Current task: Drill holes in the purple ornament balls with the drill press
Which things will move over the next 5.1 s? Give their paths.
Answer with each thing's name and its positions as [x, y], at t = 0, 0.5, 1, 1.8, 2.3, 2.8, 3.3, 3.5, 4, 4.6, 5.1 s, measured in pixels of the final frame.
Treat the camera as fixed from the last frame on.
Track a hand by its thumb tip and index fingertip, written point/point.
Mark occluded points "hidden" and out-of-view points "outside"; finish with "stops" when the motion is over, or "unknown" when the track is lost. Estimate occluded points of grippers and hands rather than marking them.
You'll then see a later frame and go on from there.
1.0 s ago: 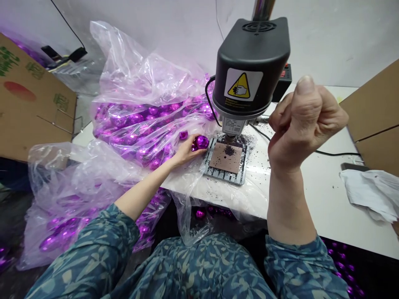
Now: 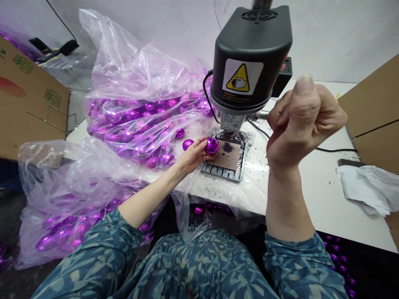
purple ornament ball: [212, 146] [221, 145] [225, 151] [225, 151] [225, 151] [219, 153] hidden hidden hidden hidden hidden
purple ornament ball: [188, 145] [188, 145] [188, 145] [188, 145] [188, 145] [188, 145] [188, 145] [190, 144] [216, 148] [223, 148] [226, 151]
left hand: [208, 139]/[211, 137] [221, 149]/[219, 138] [227, 158]/[224, 144] [228, 157]/[224, 144] [227, 158]/[223, 144] [224, 161]/[218, 150] [203, 171]/[206, 166] [192, 148]/[192, 139] [219, 154]/[216, 140] [227, 157]/[222, 142] [228, 160]/[224, 144]
right hand: [312, 71]/[282, 127] [317, 76]/[284, 127] [323, 74]/[284, 127] [281, 117]/[273, 150] [264, 139]/[268, 161] [297, 70]/[287, 115] [308, 66]/[281, 114] [309, 67]/[280, 119] [303, 75]/[285, 125] [314, 78]/[286, 127] [309, 86]/[285, 133]

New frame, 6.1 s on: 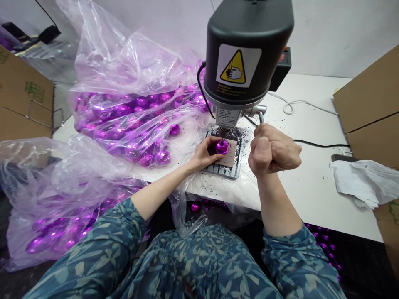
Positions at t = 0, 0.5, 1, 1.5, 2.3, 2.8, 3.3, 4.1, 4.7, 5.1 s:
purple ornament ball: [175, 130] [175, 130] [175, 130] [189, 134] [211, 141] [212, 140] [220, 143] [222, 147] [222, 147] [217, 151]
drill press feed lever: [261, 118] [264, 110] [260, 109] [263, 109] [266, 111] [265, 110] [266, 111] [263, 112] [260, 118] [262, 109]
left hand: [226, 156]/[220, 141] [223, 164]/[217, 151] [188, 144]/[194, 141] [176, 132]/[181, 127] [210, 136]/[212, 133] [210, 132]/[210, 134] [222, 146]/[216, 137] [223, 155]/[220, 141] [223, 155]/[220, 141] [220, 160]/[214, 148]
right hand: [258, 140]/[264, 160] [308, 36]/[288, 99] [319, 35]/[283, 101] [325, 37]/[284, 106] unknown

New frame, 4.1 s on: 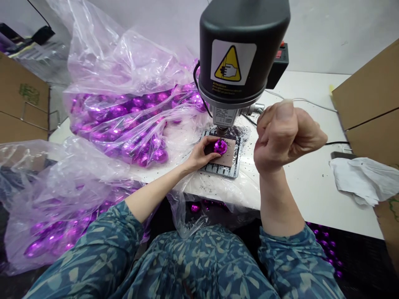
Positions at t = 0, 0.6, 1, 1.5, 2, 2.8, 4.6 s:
left hand: [222, 155]/[218, 140] [222, 155]/[218, 141] [219, 160]/[213, 148] [199, 167]/[203, 164] [178, 121]/[182, 113] [202, 128]/[208, 132] [265, 270]/[278, 271]
right hand: [287, 104]/[271, 144] [256, 139]/[261, 160] [299, 44]/[280, 108] [306, 39]/[280, 110] [305, 37]/[282, 113] [324, 47]/[282, 119] [227, 88]/[244, 98]

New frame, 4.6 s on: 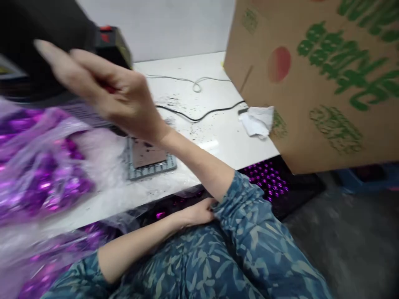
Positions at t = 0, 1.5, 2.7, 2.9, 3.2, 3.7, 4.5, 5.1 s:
purple ornament ball: hidden hidden [114, 146] [117, 144] [133, 142] [144, 142] stops
drill press feed lever: [108, 88] [71, 79] [67, 86] [63, 87] [57, 87] [69, 88] [82, 90] [105, 95]
right hand: [35, 75]/[73, 82] [49, 47]/[117, 104] [28, 41]/[117, 108] [23, 43]/[115, 109] [7, 46]/[117, 109] [36, 55]/[123, 108] [61, 74]/[134, 117] [107, 109]/[145, 131]

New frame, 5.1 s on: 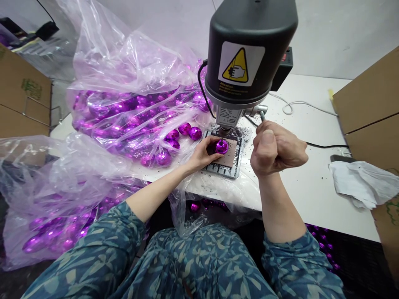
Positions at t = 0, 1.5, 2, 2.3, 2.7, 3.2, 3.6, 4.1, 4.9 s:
purple ornament ball: [195, 134] [196, 133] [209, 136] [215, 145] [220, 147] [221, 147] [221, 147] [222, 147] hidden
left hand: [223, 155]/[220, 140] [198, 138]/[200, 128] [209, 133]/[211, 129] [217, 146]/[214, 137] [222, 153]/[220, 140] [224, 154]/[221, 141] [225, 154]/[221, 141] [225, 154]/[220, 141] [207, 170]/[211, 166]
right hand: [264, 131]/[266, 156] [307, 51]/[283, 118] [306, 58]/[286, 121] [304, 64]/[284, 122] [311, 65]/[284, 123] [287, 100]/[275, 143] [265, 131]/[266, 156] [267, 128]/[266, 153] [309, 49]/[286, 111]

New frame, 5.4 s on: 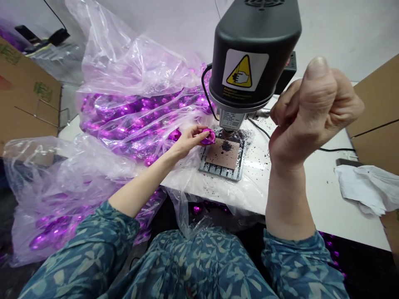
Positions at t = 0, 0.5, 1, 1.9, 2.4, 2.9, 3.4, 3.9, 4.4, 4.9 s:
purple ornament ball: [207, 137] [220, 144] [225, 150] [225, 149] [224, 150] [222, 150] hidden hidden hidden hidden
purple ornament ball: [175, 135] [175, 135] [175, 135] [175, 135] [175, 135] [175, 135] [175, 135] [194, 138] [213, 141] [221, 145]
left hand: [209, 133]/[208, 129] [223, 148]/[220, 137] [226, 158]/[224, 143] [227, 159]/[224, 143] [228, 159]/[224, 143] [226, 159]/[221, 144] [211, 222]/[218, 213] [180, 137]/[184, 135] [211, 136]/[212, 133] [224, 147]/[219, 137]
right hand: [315, 63]/[285, 118] [340, 55]/[295, 120] [314, 55]/[289, 122] [277, 123]/[275, 155] [265, 140]/[271, 162] [311, 49]/[289, 113] [336, 37]/[292, 104] [342, 38]/[290, 107] [332, 51]/[297, 112] [342, 42]/[299, 111]

